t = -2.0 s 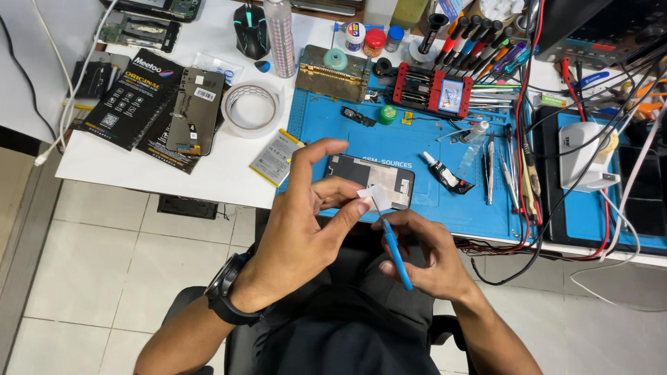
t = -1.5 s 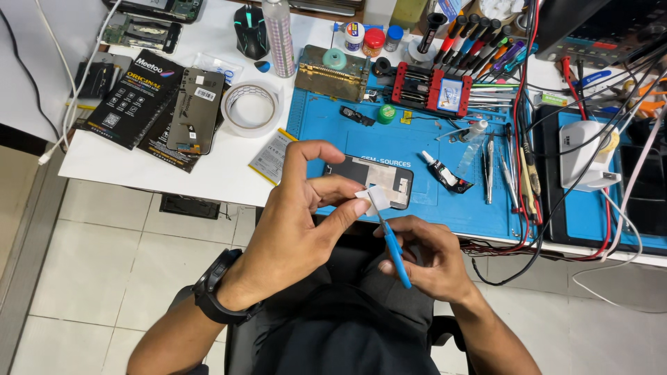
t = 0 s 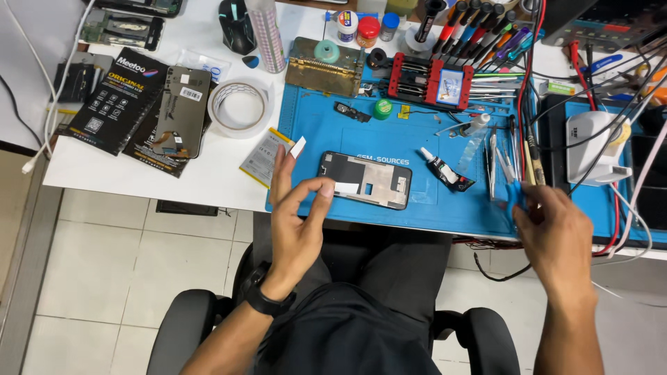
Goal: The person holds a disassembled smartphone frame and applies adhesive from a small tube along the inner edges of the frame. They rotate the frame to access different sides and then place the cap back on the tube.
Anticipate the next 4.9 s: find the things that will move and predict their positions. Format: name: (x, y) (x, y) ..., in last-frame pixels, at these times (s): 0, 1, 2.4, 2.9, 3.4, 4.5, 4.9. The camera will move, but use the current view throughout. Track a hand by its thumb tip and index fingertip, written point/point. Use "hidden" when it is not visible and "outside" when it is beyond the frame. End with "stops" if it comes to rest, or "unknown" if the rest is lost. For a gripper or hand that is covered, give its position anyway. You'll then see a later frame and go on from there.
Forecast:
small white tape strip: (346, 189) (360, 177) (356, 176) (356, 177) (355, 178) stops
small white tape strip: (297, 147) (308, 136) (319, 142) (349, 177) (387, 93) (391, 86) (391, 86)
left hand: (328, 189)/(336, 190) (353, 174)/(348, 177) (333, 186)/(345, 166) (335, 205)/(326, 157) (323, 195)/(311, 164) (337, 208)/(323, 139) (340, 207)/(321, 140)
right hand: (515, 212)/(521, 187) (412, 189)/(409, 182) (364, 199)/(368, 186) (357, 174)/(358, 174) (398, 87)/(398, 90) (417, 194)/(415, 177) (440, 170)/(442, 162)

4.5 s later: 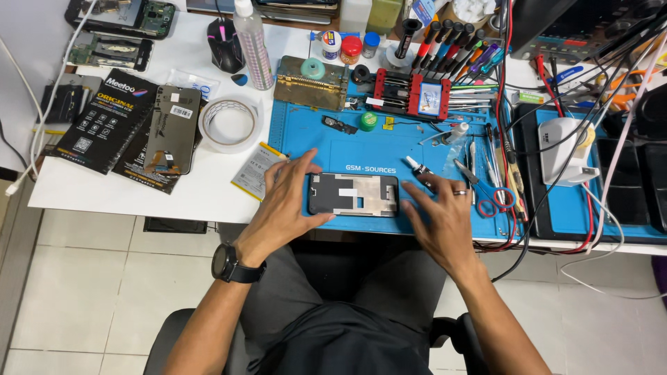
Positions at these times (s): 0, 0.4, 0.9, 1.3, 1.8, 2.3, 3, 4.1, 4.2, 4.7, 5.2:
black and silver smartphone frame: (353, 195) (354, 195) (350, 194) (351, 192) (327, 181) (241, 176) (271, 170) (341, 135) (325, 134) (315, 151) (337, 171)
small white tape strip: (347, 192) (348, 192) (345, 191) (347, 191) (330, 177) (250, 174) (280, 172) (354, 140) (337, 141) (326, 155) (322, 162)
left hand: (329, 219)/(312, 152) (331, 217)/(310, 152) (330, 220)/(303, 155) (333, 218)/(304, 154) (301, 183)/(274, 131) (212, 200)/(202, 142) (206, 193)/(214, 120) (284, 133)/(319, 55) (246, 132)/(301, 52) (253, 163)/(294, 83) (284, 182)/(324, 114)
right hand: (405, 201)/(402, 185) (425, 177)/(427, 170) (388, 178)/(385, 171) (376, 175)/(381, 178) (351, 182)/(354, 187) (314, 188)/(310, 194) (383, 208)/(385, 218) (337, 287)/(321, 277) (374, 255)/(365, 239) (340, 245)/(341, 209) (324, 232)/(344, 183)

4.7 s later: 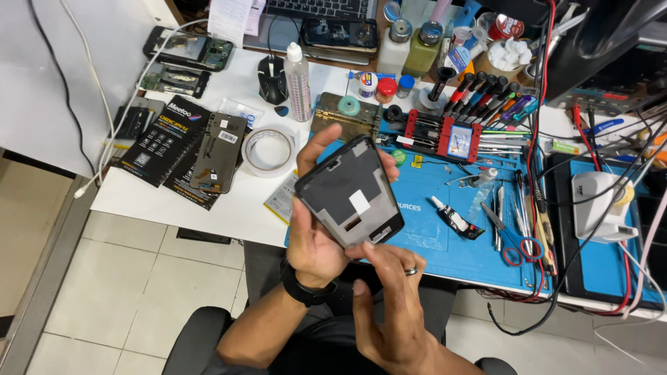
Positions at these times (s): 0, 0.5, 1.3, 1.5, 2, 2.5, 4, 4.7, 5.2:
black and silver smartphone frame: (350, 197) (350, 224) (327, 207) (365, 202) (386, 230) (378, 226) stops
small black adhesive tube: (456, 222) (456, 222) (456, 222) (456, 222) (459, 220) (383, 279) (357, 298) (429, 246) (460, 235)
small white tube cap: (436, 202) (436, 202) (436, 202) (436, 202) (448, 201) hidden (340, 291) (392, 234) (343, 194)
small white tape strip: (360, 201) (355, 206) (349, 214) (365, 207) (381, 235) stops
left hand: (296, 205)/(337, 133) (319, 221)/(360, 160) (294, 198)/(339, 152) (344, 223)/(325, 157) (364, 257)/(350, 207) (374, 297)/(380, 278) (330, 279)/(338, 294) (402, 237)/(398, 236) (354, 251)/(353, 195)
right hand: (362, 281)/(367, 249) (350, 271)/(373, 230) (471, 236)/(489, 216) (469, 215)/(476, 198) (463, 229)/(467, 228) (394, 307)/(412, 268) (360, 317)/(363, 303) (423, 257)/(435, 247) (452, 240)/(455, 226)

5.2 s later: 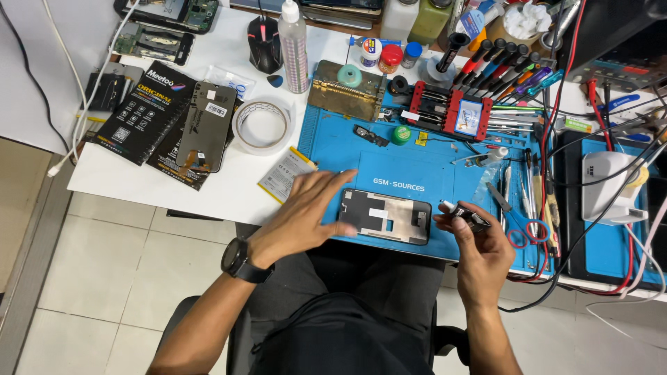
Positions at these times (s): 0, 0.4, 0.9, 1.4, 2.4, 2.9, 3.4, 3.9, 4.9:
black and silver smartphone frame: (385, 217) (385, 224) (389, 357) outside outside (512, 305) (438, 271) (442, 284) (446, 282)
small black adhesive tube: (467, 216) (474, 214) (525, 333) (506, 271) (488, 255) (411, 209) (424, 210) stops
small white tube cap: (343, 173) (338, 151) stops
small white tape strip: (378, 213) (386, 221) (380, 300) (397, 336) (397, 333) (401, 291) (402, 268) (401, 273) (397, 266)
left hand: (354, 233)/(353, 174) (364, 254)/(353, 165) (316, 251)/(380, 192) (334, 303)/(398, 220) (336, 278)/(395, 256) (342, 247)/(382, 231) (364, 227)/(397, 215) (365, 247)/(394, 221) (357, 243)/(383, 219)
right hand: (457, 221)/(460, 206) (464, 218)/(466, 205) (530, 349)/(523, 309) (497, 279)/(506, 253) (481, 264)/(489, 240) (406, 218)/(426, 202) (427, 361)/(425, 316) (367, 334)/(402, 317) (339, 335)/(382, 314)

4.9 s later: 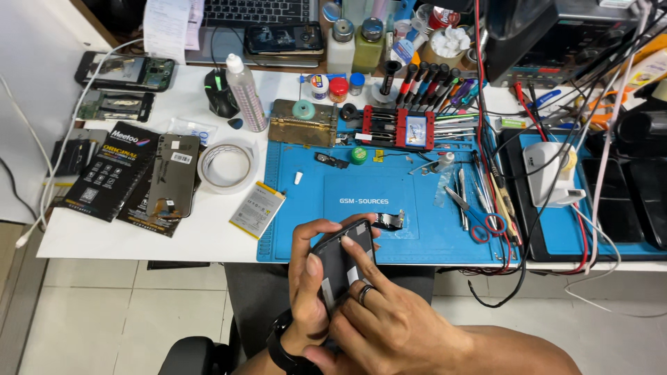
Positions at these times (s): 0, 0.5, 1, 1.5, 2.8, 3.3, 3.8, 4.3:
black and silver smartphone frame: (345, 273) (338, 274) (337, 284) (330, 290) (316, 289) (318, 298) (316, 294) (321, 293)
black cleaning brush: hidden hidden hidden hidden (370, 245) (404, 248) (422, 197) (334, 363)
small white tape strip: (352, 275) (345, 278) (341, 279) (335, 286) (321, 285) (322, 293) (320, 285) (324, 287)
left hand: (312, 260)/(337, 234) (304, 259)/(327, 234) (293, 246)/(323, 227) (291, 259)/(321, 234) (285, 293)/(300, 243) (277, 280)/(305, 245) (271, 260)/(304, 233) (283, 266)/(310, 237)
right hand: (308, 352)/(351, 326) (311, 349)/(356, 326) (494, 162)/(507, 168) (501, 166)/(504, 170) (381, 259)/(384, 249) (417, 253)/(418, 245) (417, 212)/(420, 197) (332, 348)/(323, 321)

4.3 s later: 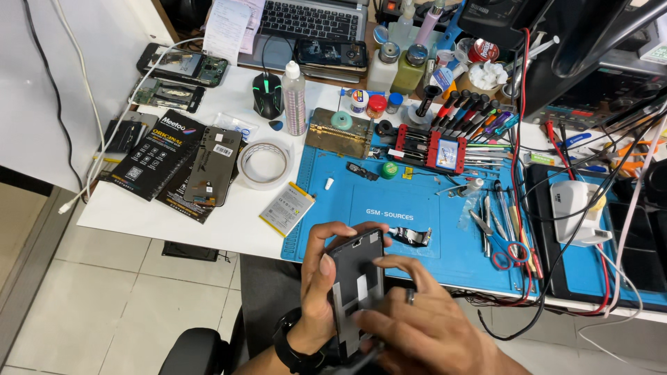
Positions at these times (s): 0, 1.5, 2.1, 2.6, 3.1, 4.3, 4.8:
black and silver smartphone frame: (357, 292) (313, 288) (362, 307) (381, 325) (376, 325) (404, 367) hidden
black cleaning brush: (367, 360) (423, 107) (462, 263) (432, 281) (438, 275) (564, 208) (556, 204)
small white tape strip: (362, 286) (315, 276) (365, 300) (385, 318) (379, 319) hidden hidden
left hand: (327, 260)/(350, 238) (271, 240)/(303, 228) (334, 260)/(363, 248) (357, 280)/(382, 264) (346, 286)/(374, 262) (374, 357)/(402, 342) outside/(439, 373)
right hand: (366, 346)/(357, 319) (434, 64)/(435, 66) (463, 268)/(473, 249) (432, 287)/(442, 263) (439, 279)/(449, 258) (557, 227)/(569, 211) (549, 209)/(562, 201)

